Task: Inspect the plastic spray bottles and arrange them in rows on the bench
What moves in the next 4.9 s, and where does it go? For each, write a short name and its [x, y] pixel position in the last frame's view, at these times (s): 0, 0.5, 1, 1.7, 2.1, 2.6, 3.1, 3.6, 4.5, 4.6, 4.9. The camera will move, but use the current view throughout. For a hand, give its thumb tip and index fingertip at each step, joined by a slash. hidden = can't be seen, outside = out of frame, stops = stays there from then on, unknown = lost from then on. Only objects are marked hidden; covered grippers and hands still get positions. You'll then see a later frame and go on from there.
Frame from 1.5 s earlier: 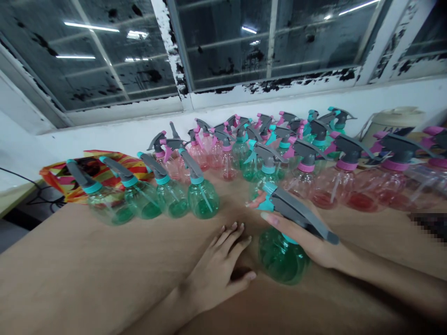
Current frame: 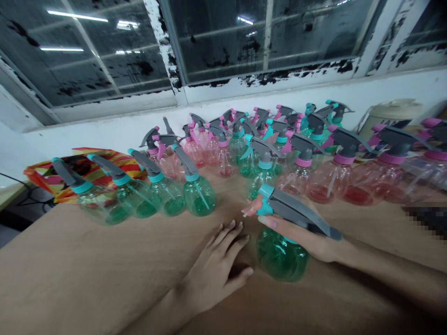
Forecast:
green spray bottle: [284, 242] [285, 243] [284, 242] [285, 245] [284, 244] [284, 243] [286, 247] [279, 241] [241, 197] [233, 192] [231, 186]
right hand: [262, 221]/[252, 218] [262, 223]/[256, 219] [263, 224]/[249, 209] [263, 220]/[262, 224] unknown

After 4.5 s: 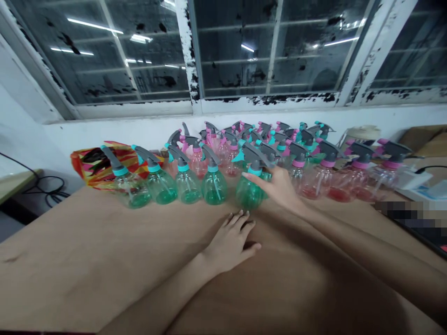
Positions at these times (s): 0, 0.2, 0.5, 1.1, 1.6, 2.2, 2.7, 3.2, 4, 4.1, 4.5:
green spray bottle: [251, 184] [244, 182] [240, 179] [239, 177] stops
green spray bottle: [269, 162] [269, 162] [269, 162] [269, 162] [269, 162] [274, 177] [288, 202] [287, 218] [303, 212] stops
left hand: [260, 248]/[255, 224] [259, 248]/[255, 225] [259, 248]/[255, 225] [258, 247]/[254, 224] [257, 244]/[254, 222] [258, 244]/[254, 222] [258, 237]/[253, 214] [267, 245]/[257, 210] [281, 242]/[270, 213] stops
right hand: [247, 174]/[249, 170] [238, 170]/[241, 165] [233, 167]/[237, 167] [241, 166]/[246, 156] [273, 169]/[276, 167] [261, 177]/[275, 172] [273, 219]/[280, 193] [281, 252]/[276, 202] [291, 238]/[292, 204] [291, 238]/[291, 203] [291, 236]/[289, 201]

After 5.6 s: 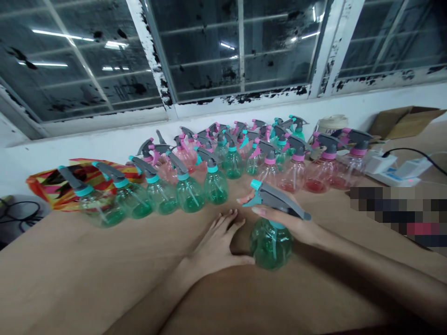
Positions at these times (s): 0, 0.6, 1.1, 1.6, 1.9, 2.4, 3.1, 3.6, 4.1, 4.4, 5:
green spray bottle: [272, 236] [271, 235] [263, 230] [255, 220] [256, 218] [258, 220] [257, 216] [258, 217] [260, 217] [260, 216] [263, 215]
left hand: [254, 265]/[245, 219] [243, 242]/[238, 217] [244, 242]/[238, 216] [241, 240]/[238, 216] [242, 240]/[239, 216] [243, 240]/[238, 216] [242, 241]/[238, 216] [242, 240]/[238, 217] [235, 237]/[237, 217] [233, 235]/[237, 217] [233, 233]/[237, 217]
right hand: [255, 213]/[245, 201] [256, 207]/[256, 216] [252, 209]/[242, 201] [244, 203]/[236, 190] [244, 202]/[238, 196] [248, 198]/[245, 202] [245, 200]/[239, 192] [246, 198]/[247, 203] unknown

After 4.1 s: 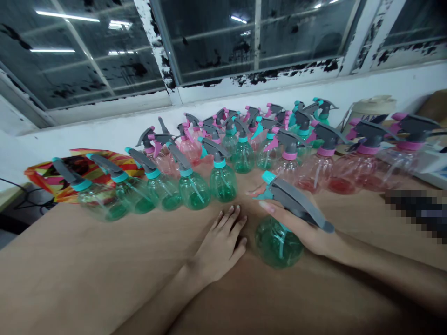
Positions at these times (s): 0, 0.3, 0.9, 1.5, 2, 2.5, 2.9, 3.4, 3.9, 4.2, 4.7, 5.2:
green spray bottle: [280, 233] [281, 232] [285, 231] [283, 230] [283, 231] [287, 233] [286, 232] [281, 233] [265, 200] [256, 184] [250, 174] [251, 173]

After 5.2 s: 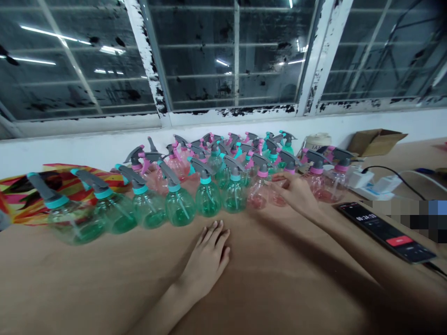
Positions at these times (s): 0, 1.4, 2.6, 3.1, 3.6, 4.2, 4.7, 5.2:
pink spray bottle: [260, 187] [275, 235] hidden [256, 227] [259, 228] [258, 225] stops
right hand: [269, 183]/[270, 179] [273, 230]/[260, 211] unknown

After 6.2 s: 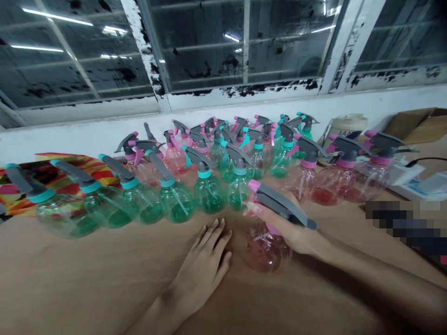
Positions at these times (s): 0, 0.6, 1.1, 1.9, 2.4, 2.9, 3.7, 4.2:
right hand: [251, 208]/[246, 213] [250, 213]/[243, 207] [249, 211]/[248, 214] [248, 216]/[245, 212] [247, 215]/[243, 207] [248, 215]/[246, 214] [249, 229]/[260, 231] [271, 238]/[272, 215]

